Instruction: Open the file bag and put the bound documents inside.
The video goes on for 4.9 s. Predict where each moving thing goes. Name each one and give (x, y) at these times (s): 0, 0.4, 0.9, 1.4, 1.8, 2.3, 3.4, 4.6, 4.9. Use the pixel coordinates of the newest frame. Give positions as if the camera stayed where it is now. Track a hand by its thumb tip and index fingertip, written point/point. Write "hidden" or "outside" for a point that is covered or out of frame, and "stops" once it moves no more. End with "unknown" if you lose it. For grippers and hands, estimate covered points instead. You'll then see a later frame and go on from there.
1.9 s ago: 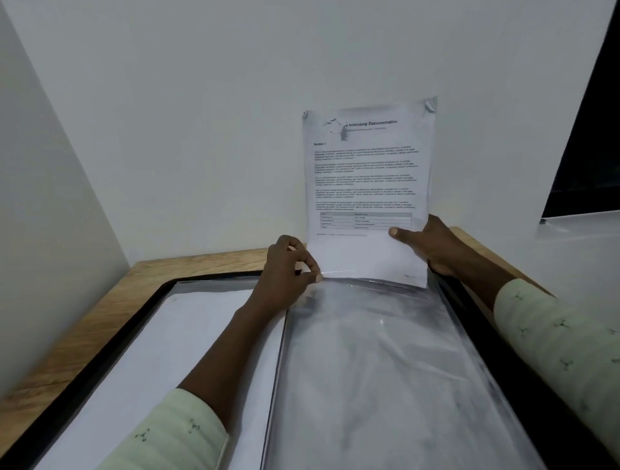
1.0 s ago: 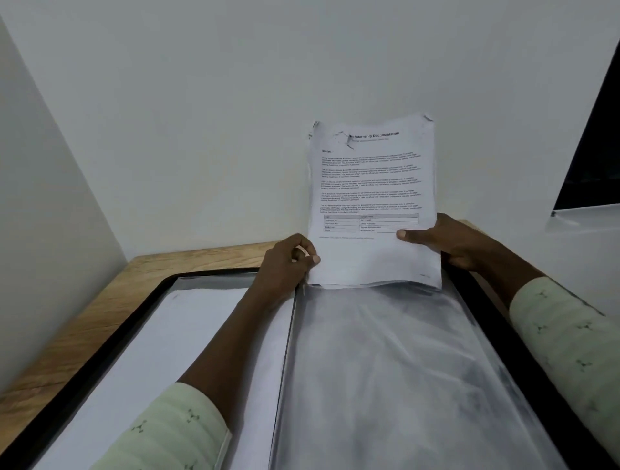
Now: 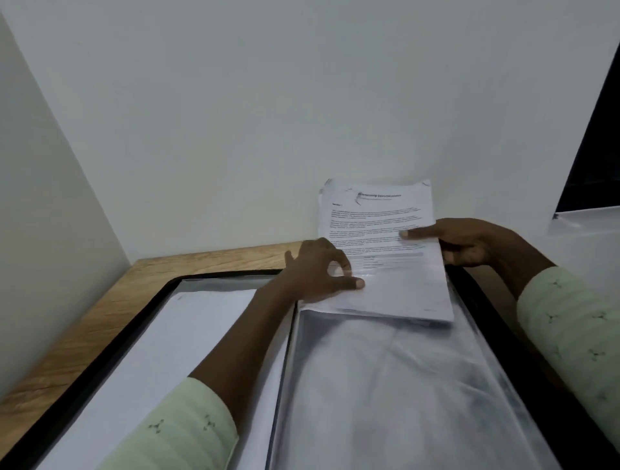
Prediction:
stapled white printed documents: (380, 250) (396, 248) (399, 290) (407, 312) (409, 320) (407, 318) (414, 371) (395, 328) (381, 310)
left hand: (365, 284)/(349, 278) (396, 259)/(383, 261) (442, 288)/(426, 282) (445, 285)/(434, 276) (455, 278)/(443, 276) (449, 268)/(446, 262) (453, 273)/(447, 270) (319, 296)/(305, 276) (309, 282)/(296, 269)
right hand: (400, 241)/(391, 237) (423, 213)/(418, 201) (427, 233)/(424, 224) (426, 232)/(422, 226) (438, 228)/(436, 226) (427, 230)/(420, 235) (446, 270)/(444, 277) (403, 277)/(427, 259) (389, 251)/(411, 251)

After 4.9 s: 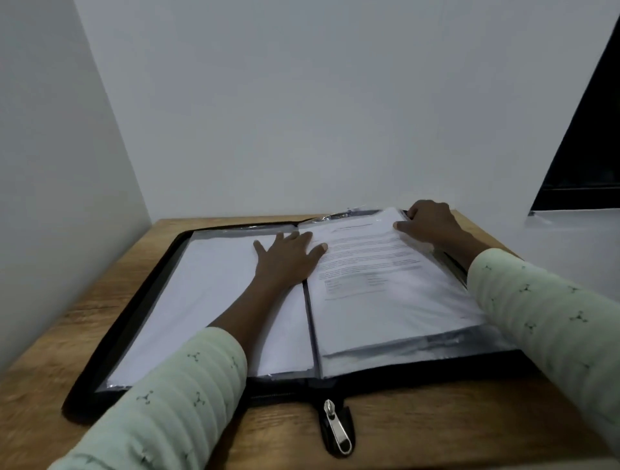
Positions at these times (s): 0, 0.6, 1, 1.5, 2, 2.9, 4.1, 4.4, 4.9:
stapled white printed documents: (380, 276) (383, 275) (377, 276) (379, 284) (260, 258) (236, 294) stops
left hand: (324, 244)/(310, 235) (337, 239)/(320, 215) (359, 217)/(339, 213) (351, 215)/(342, 209) (198, 133)/(227, 153) (294, 260)/(282, 242) (190, 251)/(168, 233) (205, 247)/(176, 228) (193, 249)/(154, 238)
right hand: (392, 223)/(410, 225) (405, 229)/(420, 233) (404, 229)/(432, 229) (401, 246)/(402, 254) (297, 162)/(273, 201) (355, 277)/(392, 239) (262, 266)/(276, 246) (258, 259)/(276, 239) (334, 239)/(344, 220)

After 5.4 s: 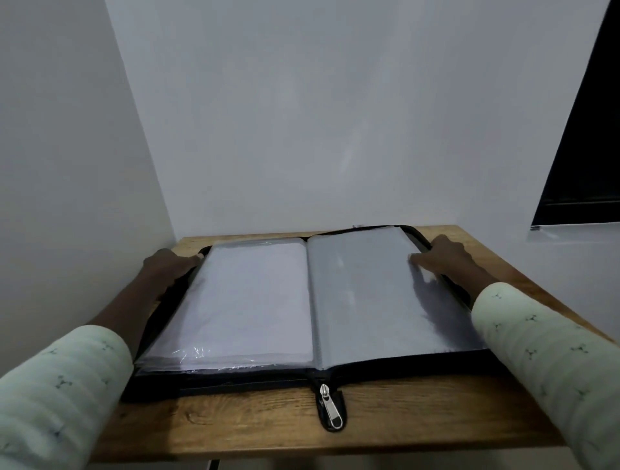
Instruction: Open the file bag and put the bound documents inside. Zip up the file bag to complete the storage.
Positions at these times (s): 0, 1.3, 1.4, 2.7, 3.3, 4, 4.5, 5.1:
black and brown zippered file bag: (313, 300) (254, 298) (260, 285) (298, 290) stops
left hand: (202, 256)/(180, 272) (214, 207)/(212, 197) (224, 169)/(224, 190) (251, 278)/(254, 264) (230, 267)/(219, 283) (165, 381)/(183, 356) (170, 390)/(168, 380) (167, 387)/(162, 382)
right hand: (411, 257)/(436, 251) (206, 194)/(237, 214) (207, 172)/(231, 194) (178, 351)/(206, 356) (162, 364)/(178, 371) (181, 379)/(197, 371) (189, 374)/(202, 374) (186, 367)/(193, 379)

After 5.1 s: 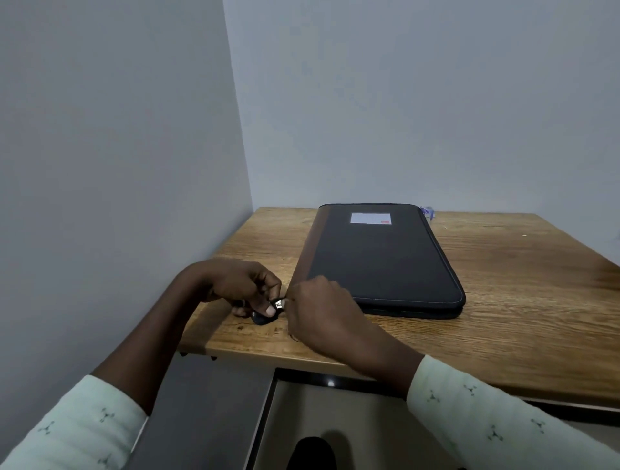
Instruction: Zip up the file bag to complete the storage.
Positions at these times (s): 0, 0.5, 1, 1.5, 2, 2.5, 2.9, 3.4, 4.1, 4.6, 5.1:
black and brown zippered file bag: (376, 257) (349, 252) (331, 266) (322, 267) (323, 277) (312, 283) (300, 289) (292, 287) (315, 302) (311, 311) (324, 301)
left hand: (269, 316)/(266, 311) (289, 285)/(290, 256) (403, 260)/(382, 246) (391, 260)/(381, 246) (433, 271)/(390, 248) (403, 290)/(393, 262) (379, 320)/(379, 278) (420, 280)/(420, 248) (425, 353)/(451, 344) (409, 344)/(448, 324) (360, 270)/(355, 239)
right hand: (291, 299)/(294, 310) (393, 299)/(416, 320) (372, 335)/(390, 351) (411, 290)/(424, 304) (416, 260)/(427, 270) (413, 275)/(426, 280) (433, 257)/(444, 264) (443, 262)/(455, 266) (426, 242)/(434, 247) (413, 235)/(411, 234) (418, 262)/(433, 268)

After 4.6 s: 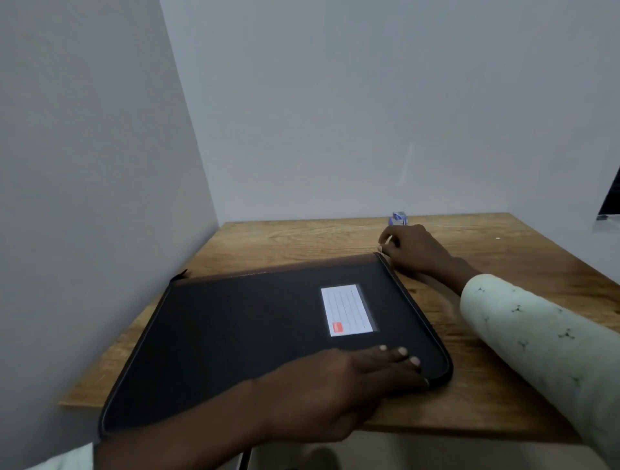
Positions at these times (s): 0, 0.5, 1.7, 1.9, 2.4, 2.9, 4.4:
black and brown zippered file bag: (276, 339) (290, 328) (468, 340) (488, 314) (502, 278) (490, 269) (495, 273)
small blue and silver stapler: (397, 221) (397, 221) (397, 221) (397, 221) (397, 221) (397, 221) (365, 224)
left hand: (373, 382)/(415, 357) (323, 293)/(320, 256) (467, 310)/(459, 274) (485, 290)/(460, 261) (502, 257)/(466, 247) (478, 248)/(449, 241) (373, 235)/(365, 215)
right hand: (382, 246)/(381, 244) (384, 282)/(402, 285) (525, 294)/(570, 280) (531, 275)/(561, 270) (518, 255)/(538, 254) (496, 245)/(506, 241) (408, 222)/(413, 221)

